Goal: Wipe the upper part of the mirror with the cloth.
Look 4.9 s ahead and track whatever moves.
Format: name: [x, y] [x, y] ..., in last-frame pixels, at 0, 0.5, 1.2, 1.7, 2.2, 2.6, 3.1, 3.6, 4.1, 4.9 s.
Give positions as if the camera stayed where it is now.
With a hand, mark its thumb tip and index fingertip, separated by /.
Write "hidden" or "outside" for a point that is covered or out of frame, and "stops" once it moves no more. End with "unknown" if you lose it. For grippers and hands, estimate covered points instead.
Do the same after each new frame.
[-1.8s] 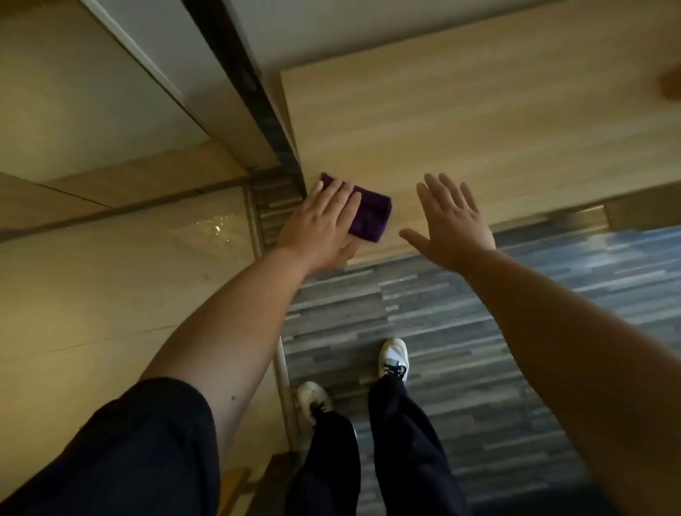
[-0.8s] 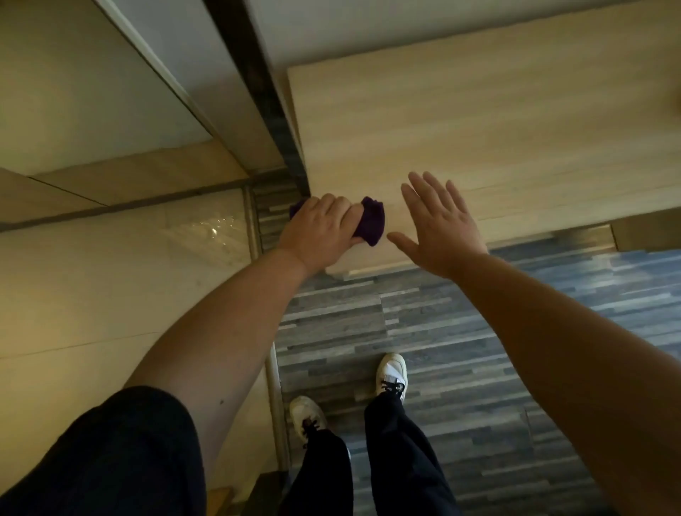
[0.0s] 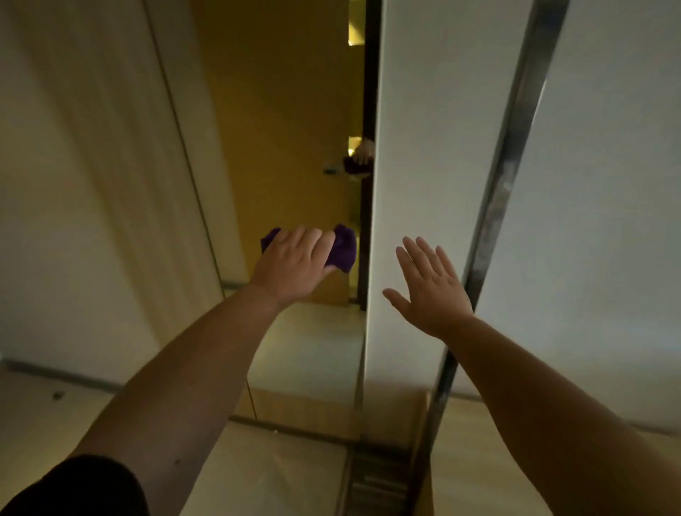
purple cloth: [312, 248] [222, 133] [208, 27] outside outside outside [197, 70] [202, 34] outside [259, 40]
left hand: [333, 263]/[324, 232] [249, 147]/[232, 108] [234, 45]/[213, 3] [198, 8]/outside outside outside [217, 83]/[206, 48] [217, 42]/[205, 14] outside [274, 47]/[267, 20]
right hand: [384, 285]/[399, 243] [305, 144]/[319, 99] [288, 37]/outside [243, 10]/outside [253, 2]/outside [254, 4]/outside [255, 5]/outside outside outside [340, 0]/outside

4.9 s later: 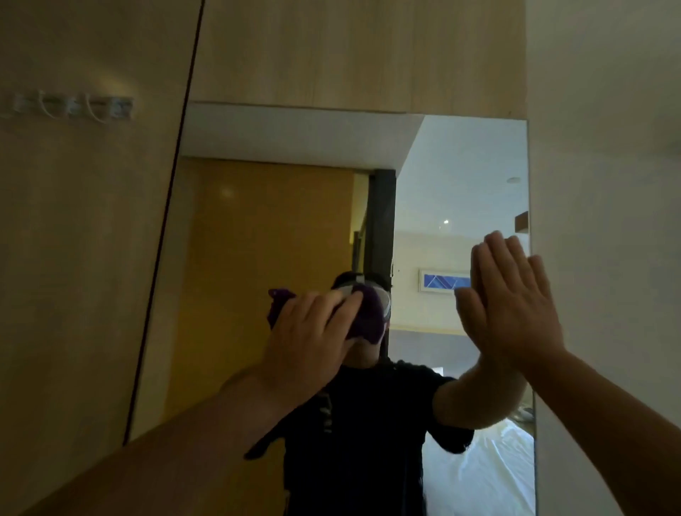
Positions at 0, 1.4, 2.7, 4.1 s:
purple cloth: [330, 314] [397, 288] [482, 417] [201, 329]
left hand: [355, 327]/[351, 291] [418, 301]/[418, 265] [496, 425]/[520, 399] [235, 358]/[235, 307]
right hand: [466, 282]/[484, 243] [485, 284]/[485, 249] [577, 333]/[570, 306] [268, 467]/[284, 416]

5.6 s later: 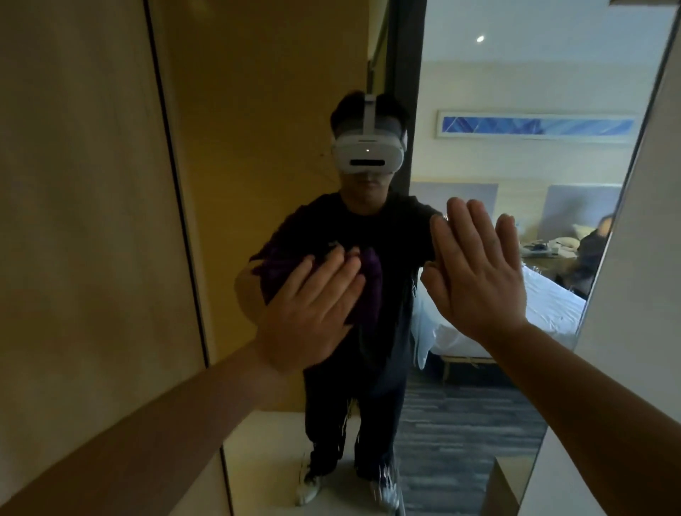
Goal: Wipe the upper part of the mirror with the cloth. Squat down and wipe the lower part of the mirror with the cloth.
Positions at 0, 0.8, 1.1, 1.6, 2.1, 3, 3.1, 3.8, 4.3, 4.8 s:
purple cloth: [321, 289] [384, 122] [417, 85] [396, 350] [453, 240] [451, 375] [459, 373] [560, 179] [523, 363] [457, 348]
left hand: [354, 309]/[356, 265] [408, 143]/[420, 84] [453, 117]/[462, 51] [416, 364]/[435, 332] [465, 249]/[489, 215] [470, 392]/[485, 365] [478, 380]/[496, 359] [592, 202]/[610, 146] [529, 379]/[567, 349] [470, 346]/[494, 319]
right hand: [429, 259]/[444, 212] [491, 252]/[513, 202] [486, 254]/[507, 204] [489, 253]/[512, 205] [538, 270]/[563, 219] [539, 273]/[562, 223] [553, 272]/[573, 219] [622, 273]/[639, 227] [624, 308]/[635, 263] [601, 335]/[607, 278]

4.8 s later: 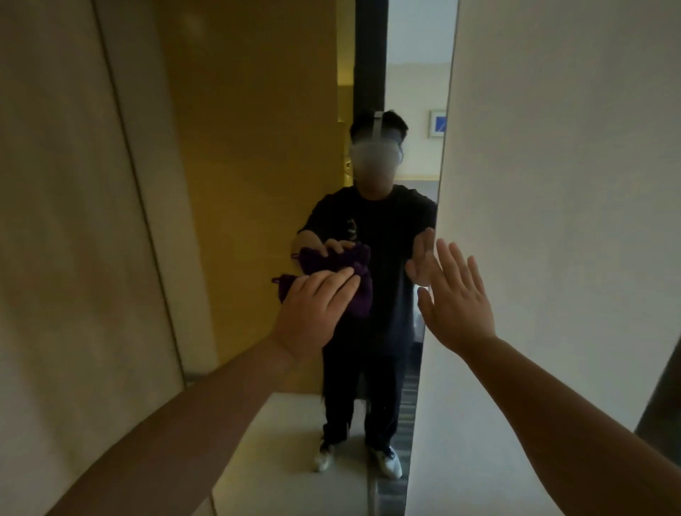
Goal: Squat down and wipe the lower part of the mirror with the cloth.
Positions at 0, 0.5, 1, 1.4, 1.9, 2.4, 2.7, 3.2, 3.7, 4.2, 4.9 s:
purple cloth: [325, 294] [144, 301] [168, 289] [212, 351] [225, 446] [214, 341] [249, 308] [274, 442] [272, 433] [285, 286] [315, 464]
left hand: [335, 293]/[350, 274] [153, 305]/[171, 283] [177, 289]/[189, 273] [233, 358]/[232, 336] [234, 447]/[243, 435] [231, 350]/[227, 328] [271, 321]/[268, 293] [285, 449]/[294, 436] [281, 431]/[288, 424] [305, 293]/[303, 266] [325, 472]/[337, 458]
right hand: [423, 285]/[427, 246] [257, 314]/[266, 283] [253, 327]/[255, 294] [265, 336]/[265, 309] [276, 401]/[286, 373] [293, 400]/[299, 375] [295, 401]/[300, 376] [327, 388]/[334, 364] [351, 377]/[360, 350] [353, 377]/[362, 350] [379, 405]/[396, 377]

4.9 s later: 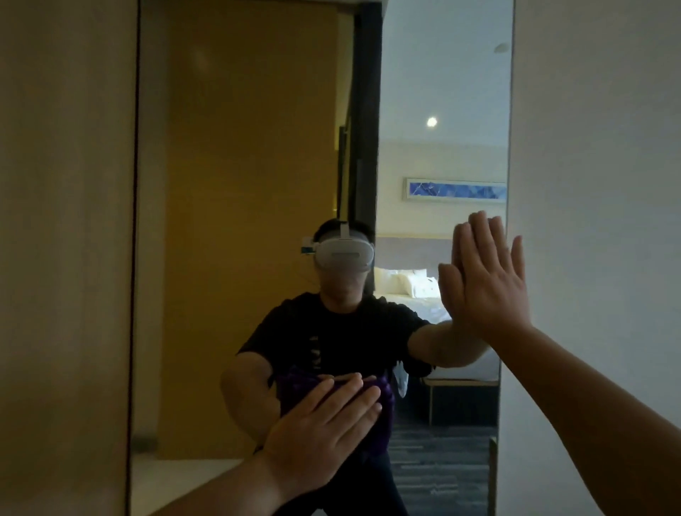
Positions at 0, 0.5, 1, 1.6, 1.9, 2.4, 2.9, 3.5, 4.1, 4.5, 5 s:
purple cloth: [335, 418] [367, 134] [391, 229] [387, 359] [432, 77] [473, 302] [452, 396] [189, 329] [195, 343] outside [221, 391]
left hand: [353, 432]/[373, 403] [385, 150]/[390, 111] [419, 251]/[426, 208] [397, 363]/[422, 343] [463, 82]/[465, 39] [502, 323]/[512, 283] [464, 413]/[489, 383] [214, 340]/[213, 304] [230, 361]/[228, 318] outside [236, 395]/[250, 369]
right hand: [449, 260]/[468, 222] [453, 260]/[470, 223] [473, 260]/[471, 232] [477, 284]/[486, 243] [478, 293]/[483, 249] [543, 296]/[553, 262] [538, 310]/[551, 274] [312, 376]/[317, 337] [293, 378]/[301, 337] [292, 378]/[300, 336] [327, 383]/[334, 336]

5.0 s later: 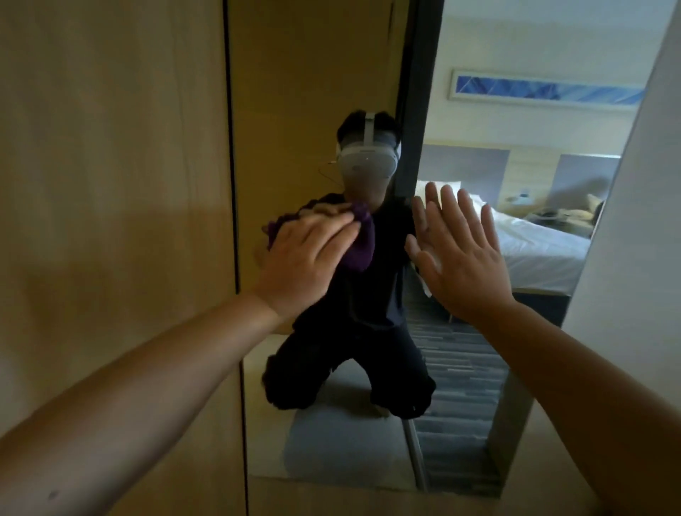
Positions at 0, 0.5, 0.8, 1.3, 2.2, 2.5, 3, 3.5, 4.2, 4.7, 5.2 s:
purple cloth: [322, 240] [373, 231] [357, 357] [383, 287] [424, 329] [427, 376] [524, 162] [465, 354] [556, 188] [502, 367] [485, 362]
left hand: [334, 246]/[351, 221] [398, 251]/[408, 211] [369, 371]/[389, 345] [394, 290]/[414, 272] [445, 343]/[461, 315] [440, 385]/[459, 365] [522, 183]/[546, 144] [481, 370]/[500, 346] [558, 200]/[581, 170] [516, 388]/[543, 363] [499, 377]/[520, 358]
right hand: [419, 241]/[430, 196] [447, 243]/[461, 204] [450, 241]/[463, 202] [506, 254]/[523, 214] [508, 252]/[522, 216] [509, 256]/[523, 217] [556, 271]/[572, 232] [558, 270]/[570, 232] [597, 279]/[608, 241] [589, 293]/[602, 248] [592, 287]/[602, 244]

